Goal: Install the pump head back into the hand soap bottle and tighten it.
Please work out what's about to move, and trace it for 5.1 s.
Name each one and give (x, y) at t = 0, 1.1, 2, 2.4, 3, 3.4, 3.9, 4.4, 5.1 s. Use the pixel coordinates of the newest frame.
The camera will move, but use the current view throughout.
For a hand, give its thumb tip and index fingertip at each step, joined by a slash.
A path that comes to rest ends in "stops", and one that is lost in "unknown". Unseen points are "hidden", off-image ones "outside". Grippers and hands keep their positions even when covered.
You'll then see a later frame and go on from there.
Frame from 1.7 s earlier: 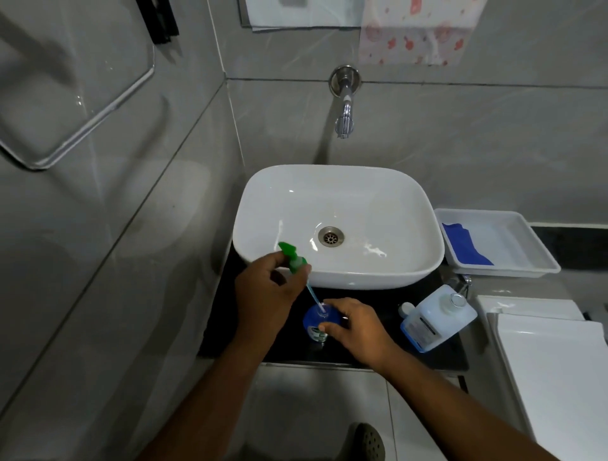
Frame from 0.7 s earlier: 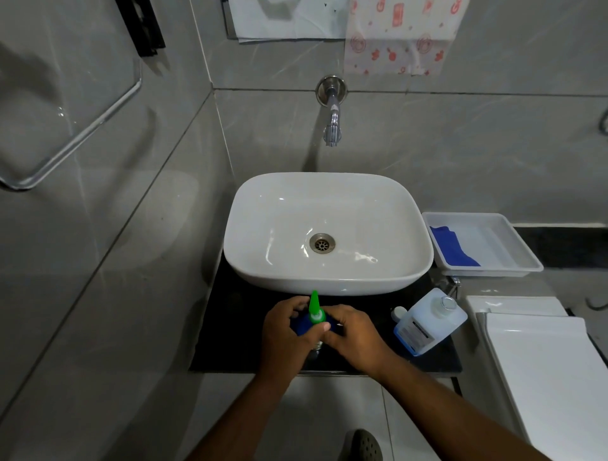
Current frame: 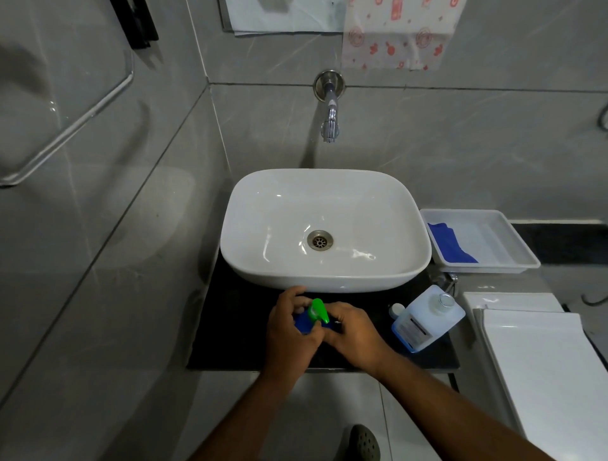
left hand: (318, 328)/(309, 291) (321, 326)/(309, 314) (322, 325)/(306, 304) (322, 323)/(310, 302) (328, 322)/(309, 312) (333, 326)/(306, 300) (325, 320)/(312, 305) (319, 321)/(316, 304) (315, 331)/(317, 315)
right hand: (314, 329)/(310, 308) (314, 328)/(309, 312) (315, 330)/(309, 308) (314, 329)/(307, 309) (316, 329)/(310, 314) (319, 329)/(316, 319) (314, 328)/(311, 311) (314, 336)/(309, 317) (319, 312)/(298, 298)

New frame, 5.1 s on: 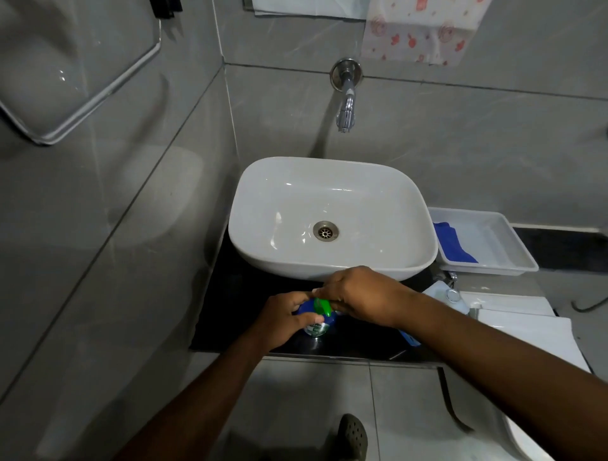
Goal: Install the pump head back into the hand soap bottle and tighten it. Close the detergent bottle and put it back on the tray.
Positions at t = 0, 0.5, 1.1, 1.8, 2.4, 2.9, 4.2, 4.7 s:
green pump head: (323, 306) (322, 303) (291, 298) (205, 294) stops
dark blue hand soap bottle: (316, 317) (316, 318) (289, 312) (213, 313) (208, 307) stops
translucent detergent bottle: (441, 301) (441, 301) (441, 301) (441, 301) (441, 301) (436, 312) (474, 330) (462, 323)
white bottle cap: (399, 304) (399, 304) (399, 304) (399, 304) (399, 304) hidden hidden (476, 312)
left hand: (322, 319)/(323, 303) (321, 321)/(319, 295) (272, 332)/(275, 305) (211, 337)/(215, 321) (346, 334)/(345, 314) (394, 313)/(401, 298) (497, 317)/(488, 307) (489, 329)/(463, 285)
right hand: (328, 301)/(307, 286) (328, 304)/(313, 283) (287, 327)/(284, 302) (218, 323)/(218, 297) (409, 365)/(424, 353) (423, 322)/(450, 297) (450, 336)/(477, 311) (448, 335)/(470, 309)

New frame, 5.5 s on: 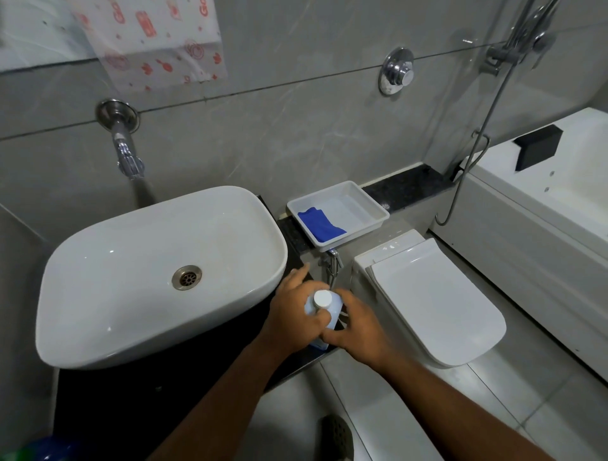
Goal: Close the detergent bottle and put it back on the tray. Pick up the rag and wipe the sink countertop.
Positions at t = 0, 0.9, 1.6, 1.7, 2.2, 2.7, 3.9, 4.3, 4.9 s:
translucent detergent bottle: (324, 315) (324, 314) (324, 317) (322, 313) (372, 283) (355, 204) (346, 186) stops
white bottle cap: (323, 298) (323, 297) (326, 303) (328, 304) (393, 258) (368, 182) (349, 166) stops
blue rag: (320, 224) (320, 224) (320, 224) (320, 224) (320, 224) (320, 224) (313, 219) (313, 222) (316, 291)
left hand: (327, 311)/(321, 285) (327, 305)/(317, 291) (327, 309)/(324, 290) (314, 308)/(312, 290) (334, 302)/(321, 268) (336, 264)/(307, 241) (326, 266)/(307, 245) (321, 266)/(307, 244) (298, 342)/(281, 323)
right hand: (313, 330)/(324, 294) (312, 327)/(325, 292) (292, 333)/(333, 285) (293, 329)/(328, 287) (362, 288)/(383, 253) (349, 205)/(361, 184) (310, 239)/(304, 217) (315, 235)/(306, 217) (309, 290)/(298, 266)

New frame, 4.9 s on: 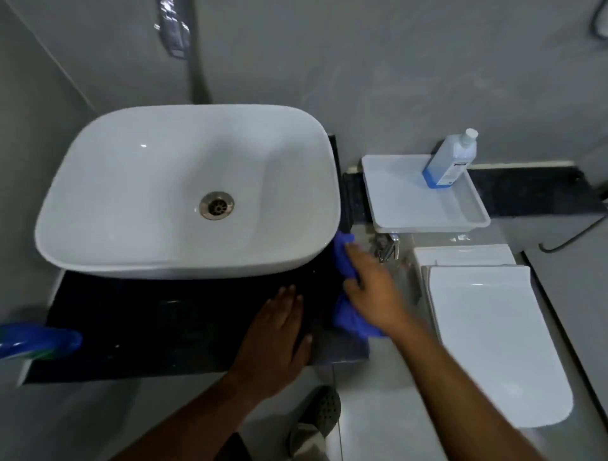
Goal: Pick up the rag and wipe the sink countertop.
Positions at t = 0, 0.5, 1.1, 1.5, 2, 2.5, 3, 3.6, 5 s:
blue rag: (353, 287) (302, 305) (329, 277) (318, 324) (281, 335) (285, 314) (279, 311) (297, 311) (191, 333)
left hand: (307, 337)/(298, 303) (193, 335)/(176, 306) (176, 338)/(156, 310) (182, 336)/(162, 304) (183, 337)/(164, 305) (180, 338)/(165, 306) (182, 340)/(165, 303) (176, 340)/(164, 304) (207, 341)/(207, 305)
right hand: (346, 282)/(345, 246) (281, 296)/(308, 270) (320, 266)/(345, 247) (308, 336)/(322, 298) (266, 342)/(280, 303) (266, 304)/(294, 277) (258, 299)/(294, 283) (278, 302)/(313, 289) (282, 319)/(309, 295)

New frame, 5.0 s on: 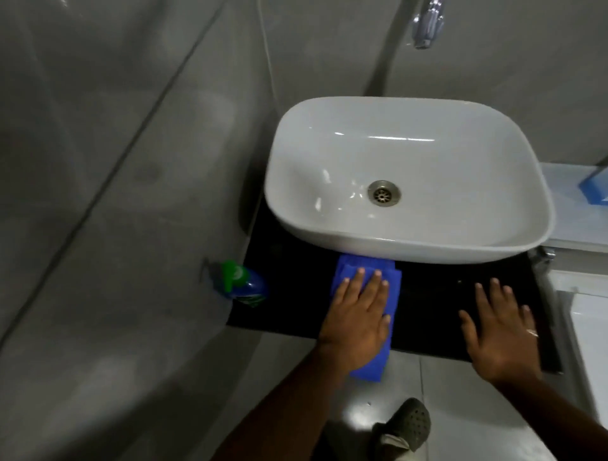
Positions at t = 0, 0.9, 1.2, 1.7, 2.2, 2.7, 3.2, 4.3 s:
blue rag: (367, 309) (348, 306) (369, 309) (393, 315) (519, 323) (477, 322) (514, 328) (534, 202)
left hand: (385, 319)/(379, 286) (359, 307)/(350, 273) (395, 303)/(370, 271) (356, 306)/(339, 285) (353, 304)/(341, 279) (353, 306)/(339, 282) (438, 324)/(423, 293) (581, 290)/(541, 246)
right hand: (464, 312)/(479, 294) (467, 313)/(481, 288) (467, 311)/(481, 288) (381, 301)/(392, 276) (501, 304)/(537, 288) (447, 324)/(462, 290) (513, 317)/(518, 286) (522, 208)/(519, 192)

